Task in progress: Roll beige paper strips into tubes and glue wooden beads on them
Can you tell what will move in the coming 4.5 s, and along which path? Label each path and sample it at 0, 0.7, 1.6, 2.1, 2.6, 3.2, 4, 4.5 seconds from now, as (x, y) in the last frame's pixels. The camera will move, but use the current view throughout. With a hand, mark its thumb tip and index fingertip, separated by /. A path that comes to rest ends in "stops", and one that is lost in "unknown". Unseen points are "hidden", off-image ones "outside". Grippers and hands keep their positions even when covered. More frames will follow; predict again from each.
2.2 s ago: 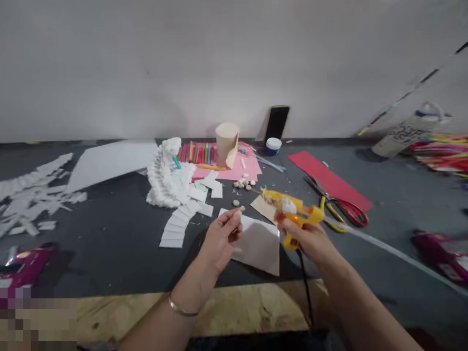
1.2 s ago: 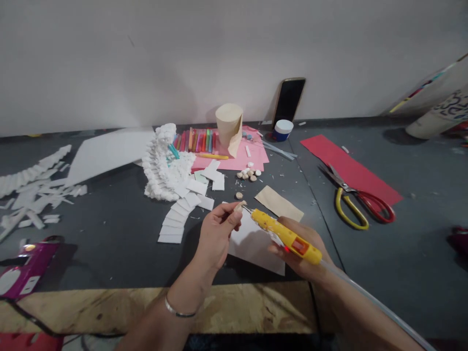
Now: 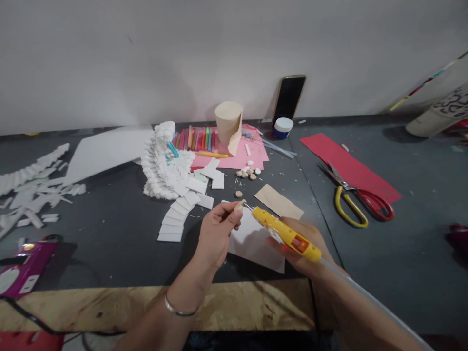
yellow hot glue gun: (288, 235) (290, 234) (291, 234) (297, 219) (296, 224) (294, 230) (313, 207) (319, 186)
right hand: (269, 237)/(280, 242) (272, 236)/(284, 242) (271, 236)/(284, 243) (274, 228)/(284, 234) unknown

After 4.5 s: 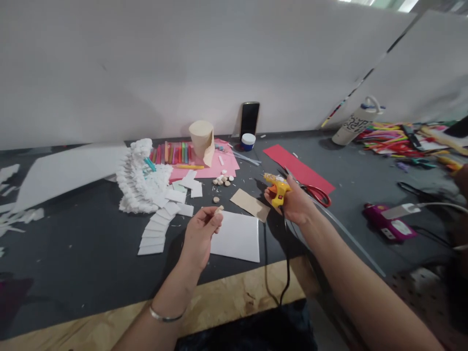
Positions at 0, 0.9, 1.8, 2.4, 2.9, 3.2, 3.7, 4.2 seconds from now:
small round beige bead: (221, 209) (224, 213) (224, 214) (228, 215) stops
left hand: (223, 212)/(219, 212) (226, 217)/(224, 216) (227, 215)/(225, 218) (227, 215)/(226, 218) (228, 218)/(226, 221) (229, 219)/(226, 222) (231, 220)/(228, 220) (233, 220)/(227, 219)
right hand: (286, 172)/(272, 186) (240, 205)/(229, 212) (240, 219)/(225, 216) (244, 212)/(231, 213) (242, 221)/(227, 222) (242, 222)/(227, 222) (246, 215)/(231, 214) (244, 215)/(233, 207)

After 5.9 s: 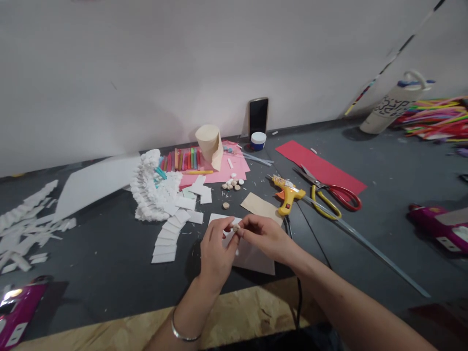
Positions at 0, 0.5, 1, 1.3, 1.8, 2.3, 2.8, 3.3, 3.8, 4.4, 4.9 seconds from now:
small round beige bead: (238, 230) (237, 228) (223, 221) (226, 198) (223, 194) hidden hidden hidden hidden hidden hidden
left hand: (235, 230)/(236, 222) (235, 230)/(238, 224) (230, 222)/(228, 214) (228, 202)/(226, 199) (217, 186)/(219, 184) (225, 177)/(229, 174) (229, 174)/(234, 172) (177, 186)/(188, 179) (193, 199)/(200, 190) (222, 222)/(229, 215) (254, 208)/(262, 207)
right hand: (237, 229)/(238, 233) (238, 231)/(240, 235) (253, 209)/(254, 213) (252, 207)/(257, 219) (237, 226)/(247, 231) (244, 216)/(242, 212) (233, 189)/(234, 178) (237, 176)/(234, 176) (223, 184)/(217, 191) (242, 192)/(243, 207) (270, 214)/(265, 207)

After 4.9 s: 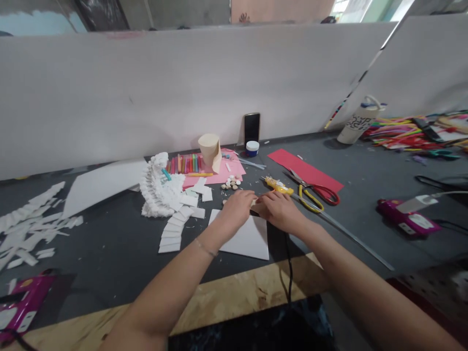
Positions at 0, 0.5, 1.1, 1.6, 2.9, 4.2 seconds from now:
beige paper strip: (256, 206) (257, 201) (233, 213) (235, 229) (234, 230) (238, 232)
left hand: (250, 203)/(257, 202) (244, 199)/(245, 201) (222, 220)/(223, 214) (219, 239)/(222, 238) (216, 232)/(212, 231) (253, 276)/(240, 239)
right hand: (264, 208)/(260, 203) (282, 210)/(270, 205) (238, 216)/(237, 215) (252, 229)/(248, 231) (253, 224)/(256, 218) (249, 267)/(240, 234)

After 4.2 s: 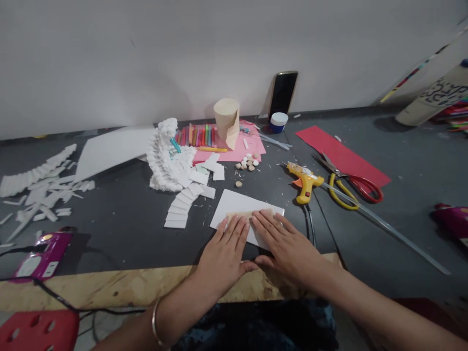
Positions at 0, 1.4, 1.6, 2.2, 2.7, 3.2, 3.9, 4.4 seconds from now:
left hand: (258, 264)/(249, 224) (240, 222)/(239, 225) (236, 222)/(236, 224) (231, 218)/(227, 222) (230, 218)/(224, 222) (230, 218)/(235, 221) (235, 218)/(235, 215) (236, 219)/(236, 221)
right hand: (256, 254)/(250, 219) (255, 221)/(254, 221) (264, 219)/(263, 220) (268, 217)/(268, 218) (267, 217)/(271, 218) (266, 216)/(263, 218) (264, 214)/(265, 214) (265, 217)/(265, 220)

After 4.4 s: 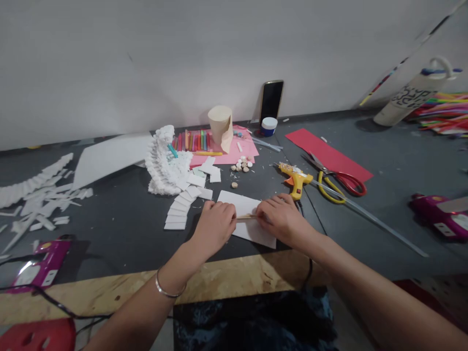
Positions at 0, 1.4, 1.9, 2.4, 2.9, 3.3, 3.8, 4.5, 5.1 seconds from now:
beige paper strip: (246, 217) (244, 216) (244, 220) (243, 221) (243, 221) (244, 221) (244, 220) (244, 200) (245, 201)
left hand: (234, 218)/(233, 220) (238, 219)/(238, 219) (238, 220)/(234, 224) (238, 220)/(236, 223) (240, 222)/(237, 222) (240, 218)/(236, 221) (240, 218)/(237, 218) (242, 203)/(245, 205) (239, 202)/(244, 202)
right hand: (260, 215)/(261, 218) (255, 215)/(254, 214) (256, 218)/(255, 221) (253, 219)/(255, 221) (251, 218)/(253, 221) (252, 218)/(254, 219) (252, 218)/(253, 217) (250, 201)/(250, 206) (249, 202)/(249, 203)

